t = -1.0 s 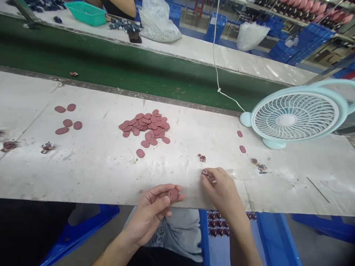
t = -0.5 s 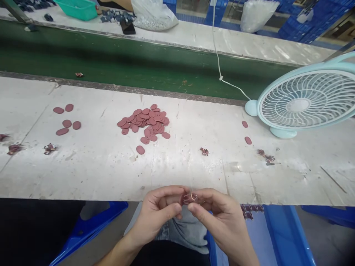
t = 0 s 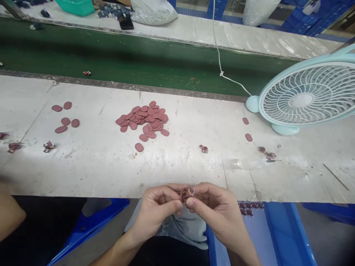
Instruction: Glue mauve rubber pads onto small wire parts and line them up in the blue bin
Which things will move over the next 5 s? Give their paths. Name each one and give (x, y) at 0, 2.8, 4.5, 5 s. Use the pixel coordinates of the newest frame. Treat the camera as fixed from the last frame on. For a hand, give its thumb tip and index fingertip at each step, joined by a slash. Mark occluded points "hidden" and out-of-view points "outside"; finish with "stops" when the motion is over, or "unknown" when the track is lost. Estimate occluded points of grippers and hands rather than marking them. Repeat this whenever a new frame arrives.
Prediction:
mauve oval rubber pad: (139, 147) (182, 198) (187, 194) (183, 189)
translucent glue bottle: hidden (246, 162) (237, 216) (265, 175)
left hand: (184, 204)/(181, 207) (180, 195)/(186, 188) (184, 192)/(188, 185) (180, 187)/(186, 181)
right hand: (187, 201)/(187, 197) (267, 166)/(249, 155) (210, 219)/(220, 192) (270, 173)/(263, 160)

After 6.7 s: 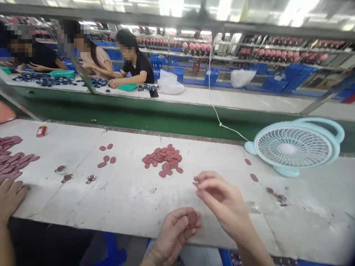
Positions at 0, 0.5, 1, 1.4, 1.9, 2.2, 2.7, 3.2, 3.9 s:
mauve oval rubber pad: (192, 219) (203, 232) (205, 233) (206, 236) (212, 237) (212, 239) (211, 235) stops
small maroon wire part: (196, 183) (208, 229) (209, 229) (209, 231) (216, 231) (216, 232) (215, 230) stops
left hand: (189, 214)/(193, 211) (198, 232)/(197, 229) (202, 233)/(203, 238) (204, 237)/(205, 244) (207, 237)/(210, 243) (209, 238)/(210, 244) (208, 238)/(210, 243) (208, 237)/(211, 245) (207, 235)/(209, 238)
right hand: (198, 186)/(197, 186) (209, 235)/(203, 226) (209, 238)/(205, 228) (210, 240)/(208, 232) (218, 236)/(215, 232) (217, 236)/(215, 232) (216, 239)/(213, 232) (217, 244)/(214, 233) (216, 239)/(214, 231)

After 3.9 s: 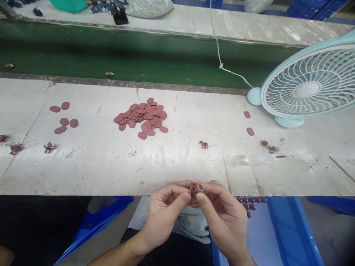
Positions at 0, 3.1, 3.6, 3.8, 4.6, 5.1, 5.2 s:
translucent glue bottle: (257, 158) (257, 158) (253, 159) (252, 160) (247, 161) (251, 151) (245, 141)
small maroon wire part: (110, 74) (110, 74) (170, 73) (179, 72) (214, 163) stops
mauve oval rubber pad: hidden hidden hidden hidden (163, 175) (171, 182) (171, 185)
left hand: (189, 192)/(192, 195) (151, 177)/(163, 172) (144, 174)/(154, 170) (143, 173)/(152, 168) (164, 175)/(165, 169) (169, 178)/(169, 179) (171, 183)/(171, 181)
right hand: (199, 196)/(197, 189) (228, 203)/(222, 196) (166, 76)/(169, 72) (172, 78)/(175, 75) (258, 165)/(242, 159) (263, 154)/(254, 148) (264, 153)/(252, 145)

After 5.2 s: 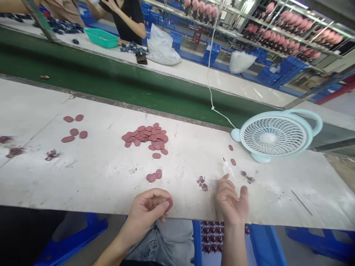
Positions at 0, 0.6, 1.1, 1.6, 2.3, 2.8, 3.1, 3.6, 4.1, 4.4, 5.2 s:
translucent glue bottle: (229, 171) (229, 172) (229, 172) (228, 172) (233, 199) (213, 219) (213, 221) (213, 224) (213, 221) (215, 223) (236, 192)
mauve oval rubber pad: (169, 204) (179, 212) (179, 213) (168, 205) (175, 210) (179, 212) (179, 212) (179, 212) (179, 211) (178, 211) (171, 202)
left hand: (169, 202)/(169, 200) (176, 213)/(175, 212) (177, 214)/(178, 212) (165, 209)/(168, 198) (173, 210)/(178, 202) (176, 213)/(182, 205) (176, 212)/(182, 204) (177, 213)/(182, 204) (177, 214)/(182, 203) (176, 211)/(180, 202) (169, 201)/(174, 194)
right hand: (243, 182)/(234, 175) (182, 211)/(178, 212) (182, 212)/(181, 208) (222, 174)/(230, 168) (242, 195)/(226, 191) (206, 216)/(205, 208) unknown

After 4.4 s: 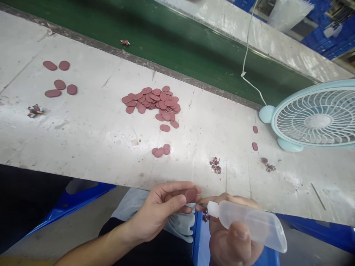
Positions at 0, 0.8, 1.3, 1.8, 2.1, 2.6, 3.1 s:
translucent glue bottle: (248, 223) (253, 178) hidden hidden hidden (259, 175) (259, 175)
small maroon wire part: (125, 43) (125, 43) (125, 43) (144, 92) (155, 122) (176, 174) (187, 192)
mauve oval rubber pad: (190, 195) (183, 185) (174, 165) (171, 174) (171, 174) (176, 176) (182, 190)
left hand: (189, 196)/(193, 185) (181, 183)/(187, 175) (172, 164)/(179, 159) (167, 176)/(177, 167) (170, 174)/(179, 167) (172, 176)/(177, 168) (181, 195)/(182, 185)
right hand: (241, 218)/(235, 197) (263, 182)/(253, 171) (245, 146)/(230, 145) (156, 50)/(162, 44) (157, 46)/(164, 44) (186, 179)/(186, 176) (188, 195)/(188, 190)

